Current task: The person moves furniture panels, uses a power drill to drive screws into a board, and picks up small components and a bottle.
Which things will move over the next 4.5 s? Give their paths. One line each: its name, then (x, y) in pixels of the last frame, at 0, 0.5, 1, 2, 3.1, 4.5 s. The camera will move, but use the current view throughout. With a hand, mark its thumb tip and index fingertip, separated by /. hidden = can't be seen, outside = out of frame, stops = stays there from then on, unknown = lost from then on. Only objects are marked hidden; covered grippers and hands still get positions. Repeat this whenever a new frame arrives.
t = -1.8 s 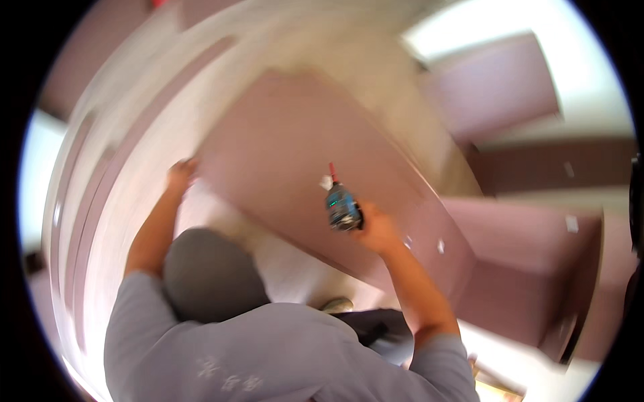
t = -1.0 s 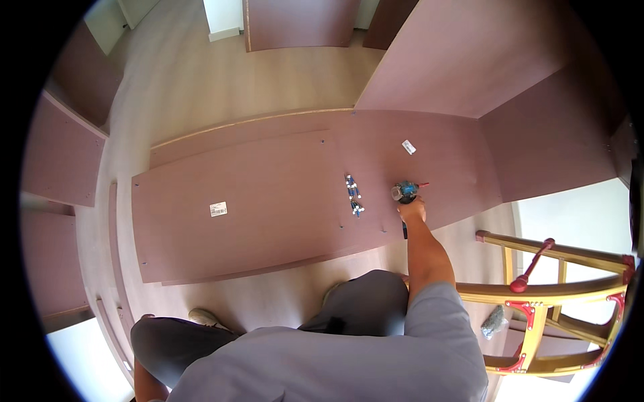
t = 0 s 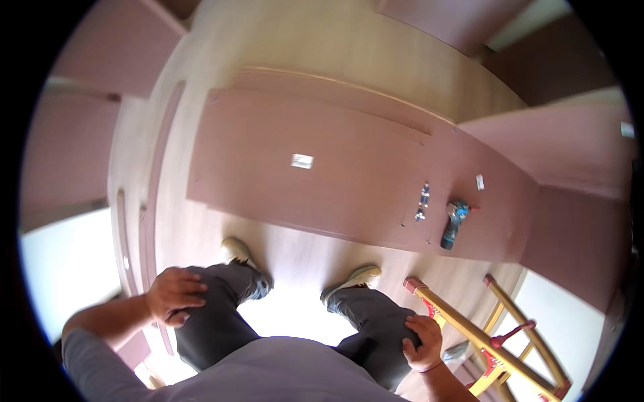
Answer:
left hand: (190, 316)/(200, 304) (233, 368)/(233, 354) outside outside outside outside
right hand: (403, 340)/(409, 326) (328, 358)/(339, 344) (285, 266)/(295, 252) (153, 387)/(154, 383) outside outside

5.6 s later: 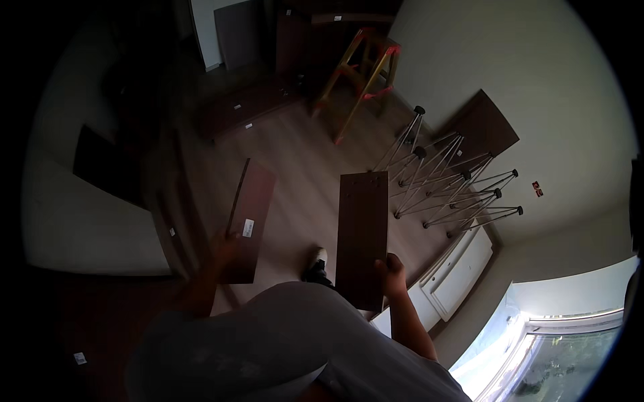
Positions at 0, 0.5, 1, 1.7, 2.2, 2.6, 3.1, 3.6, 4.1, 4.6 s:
small brown board with drilled holes: (362, 237) (334, 77) (280, 55) (264, 68) (261, 73) (266, 70) (239, 72) (238, 80) (209, 104) (210, 111)
small brown board with drilled holes: (249, 222) (206, 272) (198, 162) (225, 117) (240, 122) (242, 124) (239, 103) stops
left hand: (244, 236)/(241, 234) (206, 282)/(202, 292) (191, 170)/(187, 174) (220, 119)/(219, 124) (236, 126)/(235, 129) (237, 127)/(237, 130) (220, 81)/(209, 76) (225, 116)/(220, 114) (202, 131)/(199, 135) (204, 138)/(200, 142)
right hand: (381, 262)/(382, 258) (344, 94)/(344, 94) (288, 59)/(292, 60) (270, 70)/(272, 72) (268, 75)/(269, 76) (268, 76)/(271, 77) (253, 84)/(254, 82) (244, 88)/(243, 87) (249, 93)/(247, 91) (250, 93)/(248, 91)

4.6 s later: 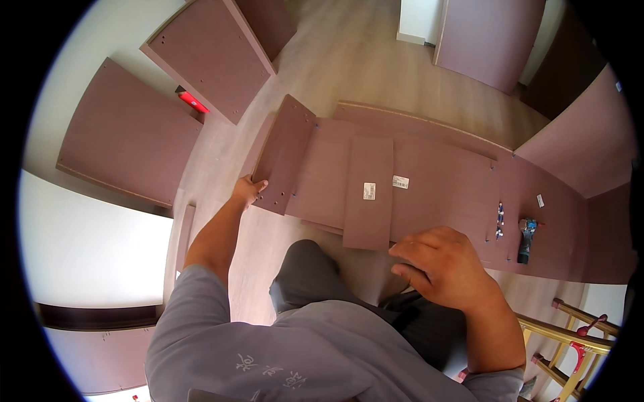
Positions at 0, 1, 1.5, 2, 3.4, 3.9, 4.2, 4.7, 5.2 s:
small brown board with drilled holes: (284, 154) (289, 151) (284, 155) (286, 152) (297, 155) stops
small brown board with drilled holes: (369, 191) (369, 191) (369, 191) (369, 191) (369, 191) (370, 196) (369, 197) (396, 170) (374, 229)
left hand: (266, 182)/(261, 181) (270, 181)/(261, 181) (269, 185)/(260, 184) (261, 180)/(255, 174) (300, 225)/(300, 225) (359, 231)/(357, 237) (355, 223)/(354, 225) (351, 203)/(357, 212) (319, 207)/(332, 236)
right hand: (398, 269)/(399, 254) (402, 261)/(402, 245) (397, 266)/(397, 248) (395, 271)/(398, 254) (398, 301)/(393, 262) (400, 303)/(395, 264) (410, 245)/(410, 215) (429, 166)/(429, 157) (418, 182)/(415, 159)

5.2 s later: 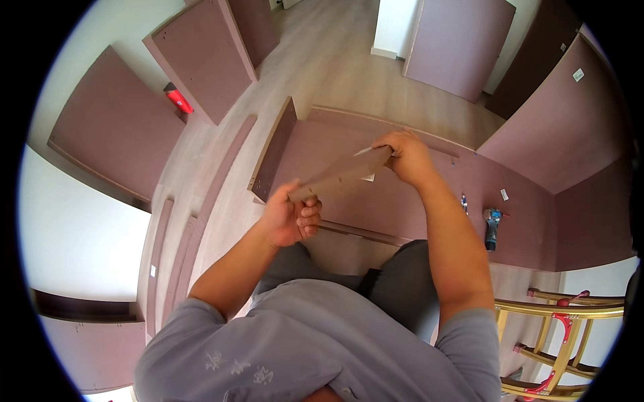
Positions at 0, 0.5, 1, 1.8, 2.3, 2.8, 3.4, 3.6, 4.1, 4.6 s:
small brown board with drilled holes: (340, 173) (361, 143) (362, 136) (407, 161) (373, 171) (367, 184) (481, 197) (477, 195) (469, 189) (467, 193)
left hand: (294, 175)/(305, 200) (341, 233)/(345, 214) (351, 184)/(345, 185) (367, 233)/(375, 192) (333, 209)/(337, 180) (290, 189)/(305, 185) (296, 251)/(293, 242) (295, 250)/(292, 243) stops
right hand: (380, 159)/(376, 140) (393, 120)/(382, 119) (359, 153)/(386, 138) (419, 162)/(419, 159) (395, 148)/(390, 155) (415, 184)/(417, 171) (491, 210)/(496, 215) (488, 208)/(494, 213) (479, 202)/(487, 209) (478, 205)/(485, 210)

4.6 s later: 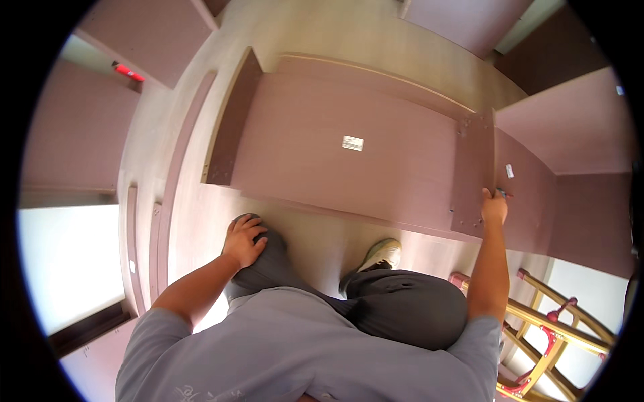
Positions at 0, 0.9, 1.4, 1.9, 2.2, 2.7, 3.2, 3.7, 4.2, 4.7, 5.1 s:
right hand: (484, 188)/(491, 192) (480, 199)/(488, 192) (481, 205)/(489, 201) (481, 208)/(487, 207) (483, 202)/(488, 200) (477, 199)/(487, 195) (477, 198)/(486, 197) (478, 199)/(490, 192) (493, 192)/(488, 196) (475, 203)/(481, 204) (481, 223)/(487, 217)

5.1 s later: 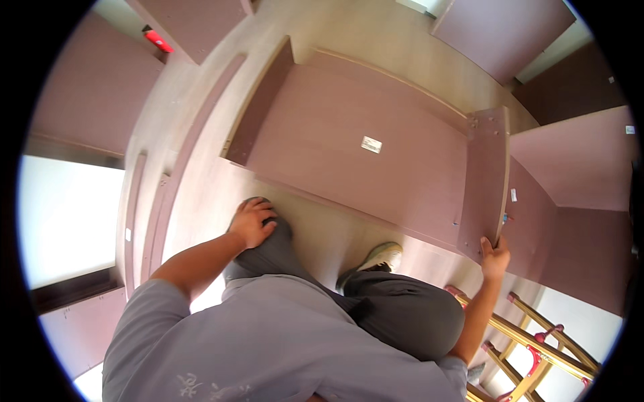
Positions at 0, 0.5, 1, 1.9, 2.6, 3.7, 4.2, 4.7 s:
small brown board with drilled holes: (485, 183) (369, 226) (413, 145) (491, 203) (483, 189) (477, 192) stops
left hand: (272, 227)/(272, 216) (316, 227)/(313, 194) (358, 181)/(355, 178) (287, 227)/(281, 215) (284, 226)/(279, 220) (280, 229)/(276, 221) (282, 228)/(278, 220) (284, 211)/(279, 206)
right hand: (484, 238)/(489, 233) (441, 232)/(449, 221) (427, 194)/(432, 171) (492, 217)/(501, 218) (485, 201)/(496, 204) (450, 244)/(452, 242) (457, 237)/(454, 236) (480, 249)/(476, 247)

